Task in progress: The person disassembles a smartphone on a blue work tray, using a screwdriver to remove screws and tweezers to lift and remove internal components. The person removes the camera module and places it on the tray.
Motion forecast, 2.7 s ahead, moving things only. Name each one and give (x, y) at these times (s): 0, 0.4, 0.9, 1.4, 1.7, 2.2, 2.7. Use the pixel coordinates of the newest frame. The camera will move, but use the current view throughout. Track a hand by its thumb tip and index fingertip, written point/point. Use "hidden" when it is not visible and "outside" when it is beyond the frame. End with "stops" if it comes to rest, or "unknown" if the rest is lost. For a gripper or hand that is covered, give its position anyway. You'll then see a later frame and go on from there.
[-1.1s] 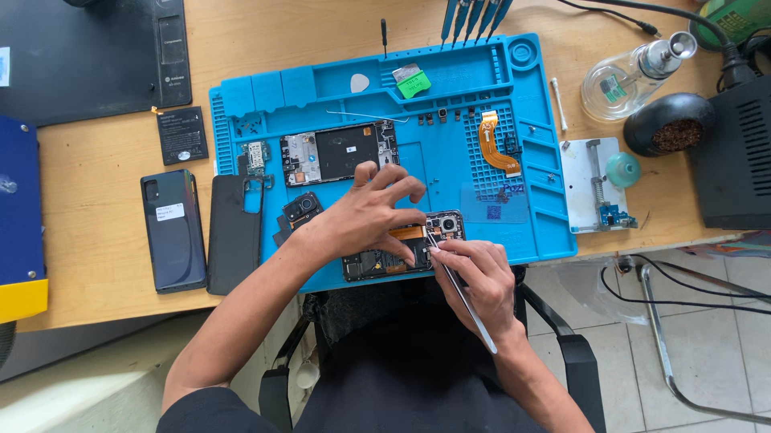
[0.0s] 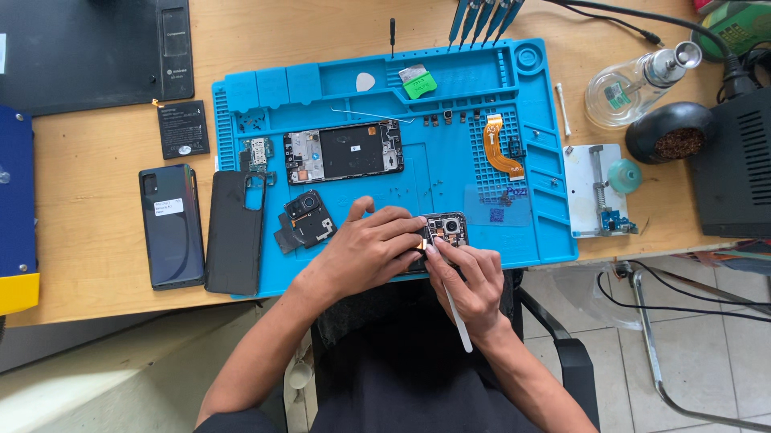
silver metal tweezers: (451, 301) (447, 299) (486, 308) (520, 314) (512, 300) (518, 310) (504, 325)
left hand: (423, 250)/(419, 244) (424, 250)/(417, 243) (425, 250)/(416, 244) (424, 253)/(433, 234) (429, 252)/(433, 230) (414, 252)/(432, 234) (452, 269)/(456, 255)
right hand: (430, 260)/(424, 250) (427, 265)/(424, 250) (460, 286)/(460, 265) (478, 292)/(493, 273) (484, 282)/(491, 266) (479, 280)/(488, 273) (475, 290)/(480, 288)

